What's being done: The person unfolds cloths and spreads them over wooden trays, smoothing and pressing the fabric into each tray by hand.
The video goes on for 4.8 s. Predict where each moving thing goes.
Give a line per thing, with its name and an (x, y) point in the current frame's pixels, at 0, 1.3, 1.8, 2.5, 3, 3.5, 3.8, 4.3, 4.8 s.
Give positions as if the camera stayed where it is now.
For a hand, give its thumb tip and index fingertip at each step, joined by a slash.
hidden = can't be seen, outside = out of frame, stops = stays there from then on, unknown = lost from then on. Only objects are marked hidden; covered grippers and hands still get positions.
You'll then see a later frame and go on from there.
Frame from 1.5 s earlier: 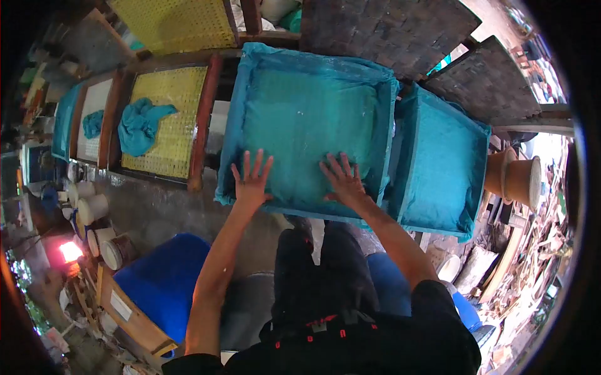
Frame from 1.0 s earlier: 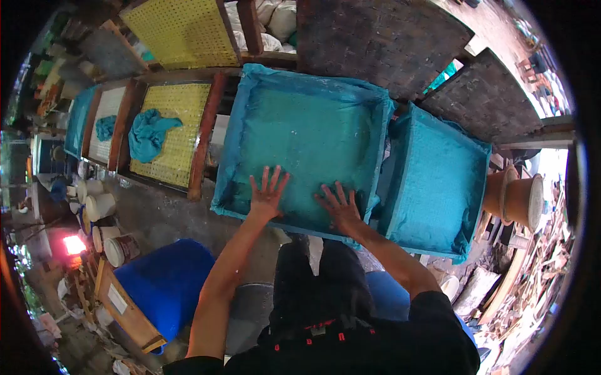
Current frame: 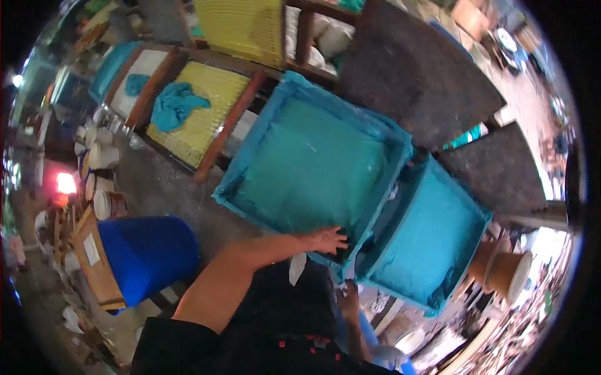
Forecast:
teal cloth: (176, 105) (176, 105) (159, 111) (108, 238) (111, 288) (103, 306) (105, 307) (106, 294) (97, 295)
left hand: (330, 249)/(338, 249) (223, 305)/(224, 304) (177, 279)/(182, 280) (105, 249)/(115, 244) (109, 314)/(112, 308) (93, 311)/(94, 304) (93, 313)/(98, 308) (136, 333)/(137, 335) (123, 346)/(118, 345)
right hand: (341, 285)/(346, 279) (165, 124)/(163, 99) (154, 106)/(155, 103) (100, 239)/(103, 230) (93, 250)/(100, 240) (105, 301)/(97, 299) (96, 289)/(94, 289) (56, 222)/(60, 221) (48, 196)/(51, 196)

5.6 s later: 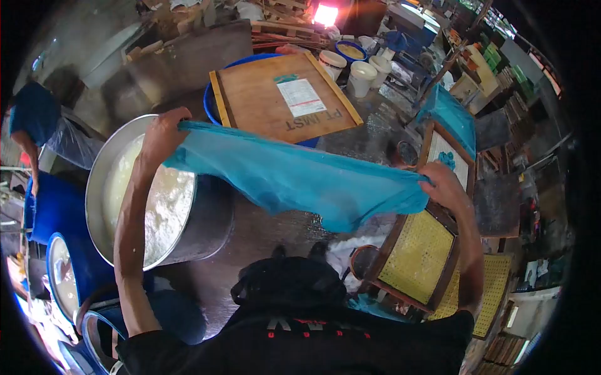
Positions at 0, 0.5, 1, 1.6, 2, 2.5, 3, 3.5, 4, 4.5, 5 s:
teal cloth: (300, 178) (299, 160) (325, 131) (338, 98) (399, 106) (444, 174) (471, 201) (494, 216) (516, 214) (441, 253) (421, 248)
left hand: (185, 128)/(188, 116) (177, 102)/(180, 89) (171, 70)/(168, 61) (139, 28)/(142, 17) outside outside (476, 34)/(473, 24) (505, 50)/(501, 39) (499, 55)/(504, 53) (406, 165)/(421, 165) (380, 190)/(380, 185)
right hand: (426, 183)/(426, 173) (436, 178)/(434, 158) (517, 118)/(513, 109) (553, 123)/(549, 117) unknown

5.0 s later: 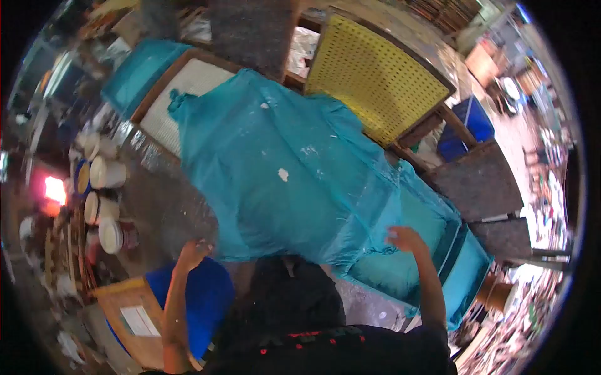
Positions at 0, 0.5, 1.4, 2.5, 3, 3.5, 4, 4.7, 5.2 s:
teal cloth: (286, 169) (289, 161) (257, 152) (261, 154) (281, 153) (301, 175) (306, 177) (301, 173) (300, 171)
left hand: (209, 247)/(205, 238) (206, 190)/(207, 190) (191, 208)/(193, 216) (186, 195)/(186, 197) (193, 184)/(190, 178) (304, 237)/(315, 242) (307, 242)/(316, 251) (305, 242)/(309, 244) (307, 242)/(314, 244)
right hand: (387, 238)/(389, 226) (405, 152)/(408, 152) (273, 109)/(275, 98) (230, 192)/(215, 185) (239, 201)/(230, 188) (314, 267)/(317, 262) (324, 278)/(327, 279) (322, 276)/(319, 275) (314, 277)/(307, 280)

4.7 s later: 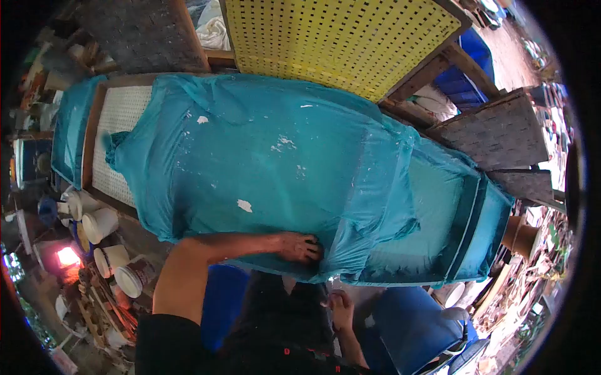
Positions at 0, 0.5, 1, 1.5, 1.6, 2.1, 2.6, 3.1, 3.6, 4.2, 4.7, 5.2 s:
teal cloth: (272, 173) (269, 176) (274, 175) (276, 172) (272, 173) (247, 165) (225, 161) (210, 165) (208, 171) (200, 173) (213, 168) (207, 173)
left hand: (302, 257)/(307, 257) (302, 262)/(311, 263) (306, 265)/(307, 262) (350, 147)/(356, 130) (351, 145)/(355, 128) (325, 168)/(330, 150) (263, 189)/(254, 170) (255, 191)/(247, 173) (246, 200)/(238, 183) (214, 218)/(199, 203) (168, 239)/(172, 235) (169, 247)/(162, 244)
right hand: (330, 293)/(326, 289) (319, 304)/(312, 308) (343, 284)/(344, 279) (395, 107)/(393, 99) (399, 101)/(397, 94) (318, 117)/(314, 101) (248, 125)/(248, 106) (208, 120)/(202, 103) (208, 115)/(203, 103) (196, 175)/(188, 165) (197, 212)/(187, 207) (203, 230)/(193, 229)

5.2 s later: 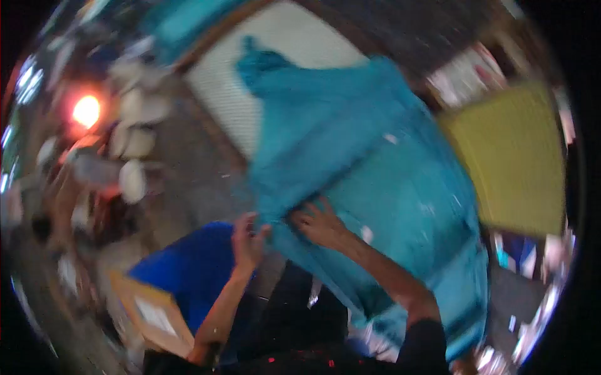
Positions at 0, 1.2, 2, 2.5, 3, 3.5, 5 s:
teal cloth: (362, 183) (372, 199) (383, 213) (377, 212) (361, 188) (373, 208) (366, 200)
left hand: (265, 223)/(255, 213) (327, 248)/(369, 232) (399, 283)/(413, 280) (412, 276)/(425, 270) (434, 252)/(445, 241) (448, 241)/(464, 230) (416, 255)/(430, 247)
right hand: (307, 224)/(296, 216) (348, 276)/(361, 254) (472, 260)/(478, 256) (482, 244)/(488, 238) (481, 229)/(485, 222) (491, 234)/(496, 228) (429, 269)/(423, 262)

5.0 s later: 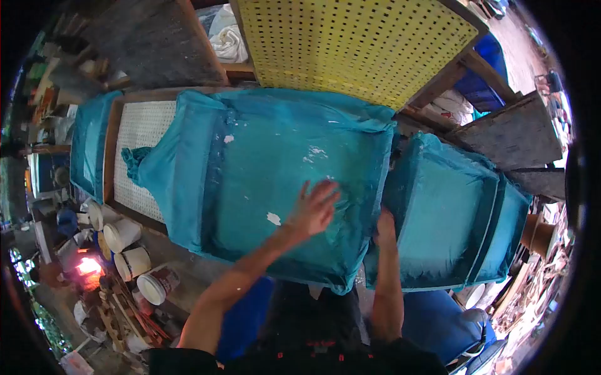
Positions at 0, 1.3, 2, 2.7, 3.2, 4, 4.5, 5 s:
teal cloth: (282, 187) (277, 179) (294, 182) (281, 181) (274, 178) stops
teal cloth: (134, 162) (134, 162) (134, 162) (134, 162) (134, 162) (127, 175) (105, 190) (69, 205)
wooden tray with yellow perforated base: hidden (296, 184) (279, 182) (271, 179) stops
left hand: (329, 206)/(336, 189) (157, 172)/(157, 162) (206, 101)/(207, 97) (200, 88)/(195, 81) (180, 290)/(178, 287) (170, 295)/(170, 290) (97, 215)/(103, 210) (64, 204)/(65, 194)
right hand: (379, 202)/(370, 200) (325, 247)/(323, 236) (239, 139)/(231, 127) (232, 137)/(230, 123) (221, 184)/(216, 173) (141, 187)/(135, 172) (104, 195)/(110, 186) (56, 214)/(66, 211)

